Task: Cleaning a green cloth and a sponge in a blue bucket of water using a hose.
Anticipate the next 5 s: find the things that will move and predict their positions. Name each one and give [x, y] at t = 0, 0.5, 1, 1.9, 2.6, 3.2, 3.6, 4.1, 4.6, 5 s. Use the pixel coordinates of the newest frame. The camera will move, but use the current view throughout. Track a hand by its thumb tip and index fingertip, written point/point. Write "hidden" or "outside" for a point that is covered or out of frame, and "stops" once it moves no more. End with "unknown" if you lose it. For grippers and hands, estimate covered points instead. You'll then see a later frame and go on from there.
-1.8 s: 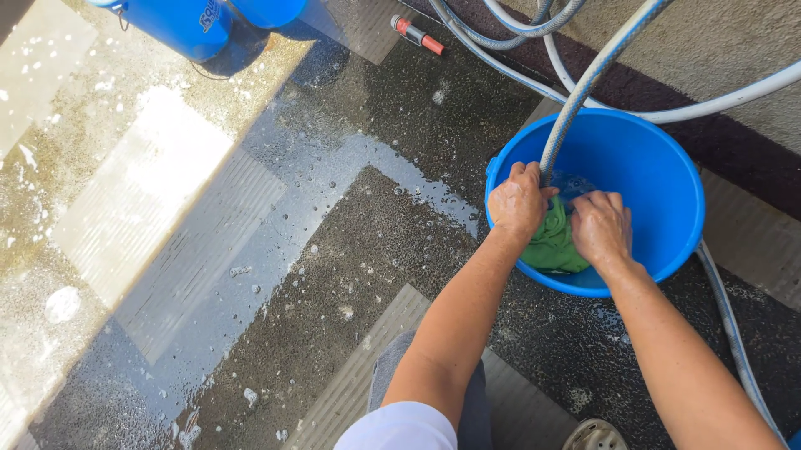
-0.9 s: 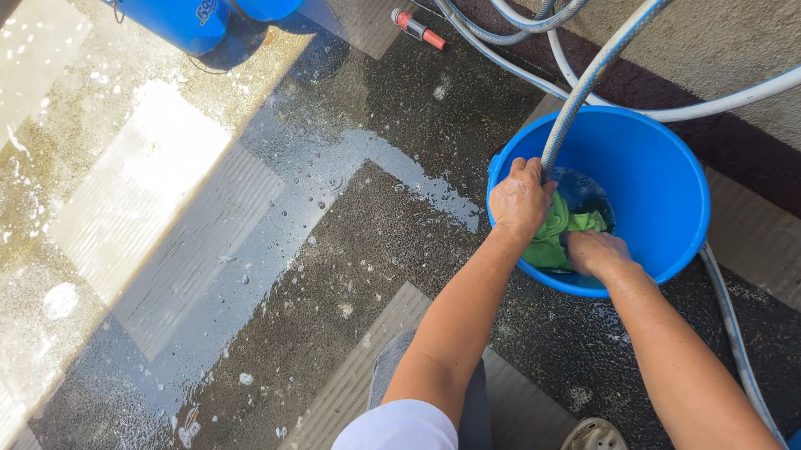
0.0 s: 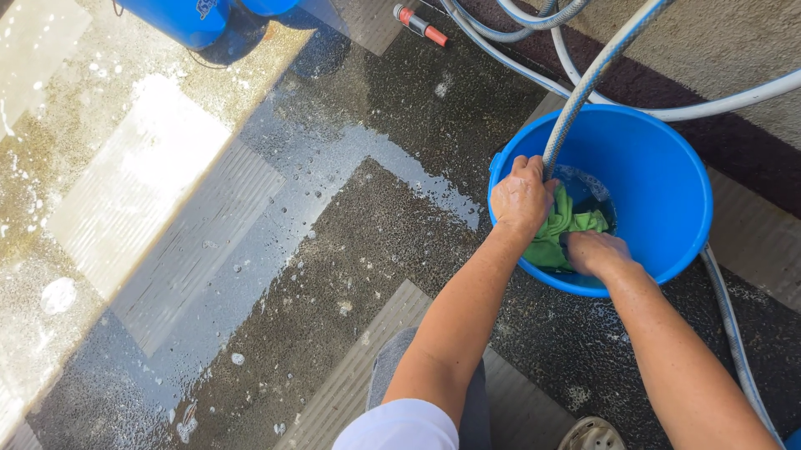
green cloth: [557, 231] [556, 230] [550, 241] [547, 239] [553, 236] [559, 232] [573, 226] stops
braided garden hose: [584, 84] [584, 84] [585, 88] [576, 104] [553, 128] [558, 132] [557, 121] stops
left hand: [556, 186]/[540, 172] [558, 186]/[540, 173] [557, 193]/[542, 177] [564, 203]/[557, 188] [564, 206]/[554, 188] [566, 206]/[555, 188] [560, 194]/[550, 176] stops
right hand: [575, 251]/[565, 245] [574, 252]/[566, 247] [558, 236]/[552, 216] [561, 229]/[557, 220] [557, 225]/[559, 221] [571, 227]/[572, 216] [561, 274]/[571, 273] [560, 272]/[560, 260] stops

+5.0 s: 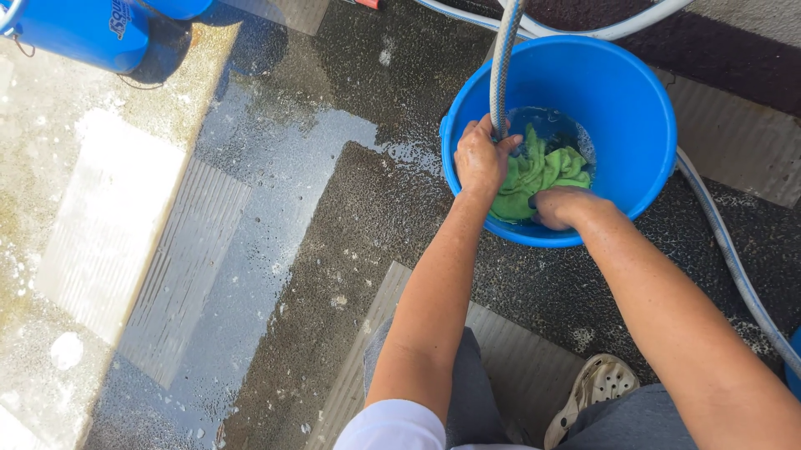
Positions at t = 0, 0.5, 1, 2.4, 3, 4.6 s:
braided garden hose: [501, 63] [502, 60] [502, 59] [503, 59] [522, 36] [527, 16]
left hand: [518, 141]/[502, 123] [518, 142]/[503, 123] [520, 141]/[503, 124] [520, 142]/[504, 125] [525, 138]/[509, 123] [527, 123]/[508, 111]
right hand: [534, 220]/[534, 210] [536, 219]/[534, 211] [537, 218]/[536, 211] [539, 218]/[537, 214] [588, 123]/[586, 119] unknown

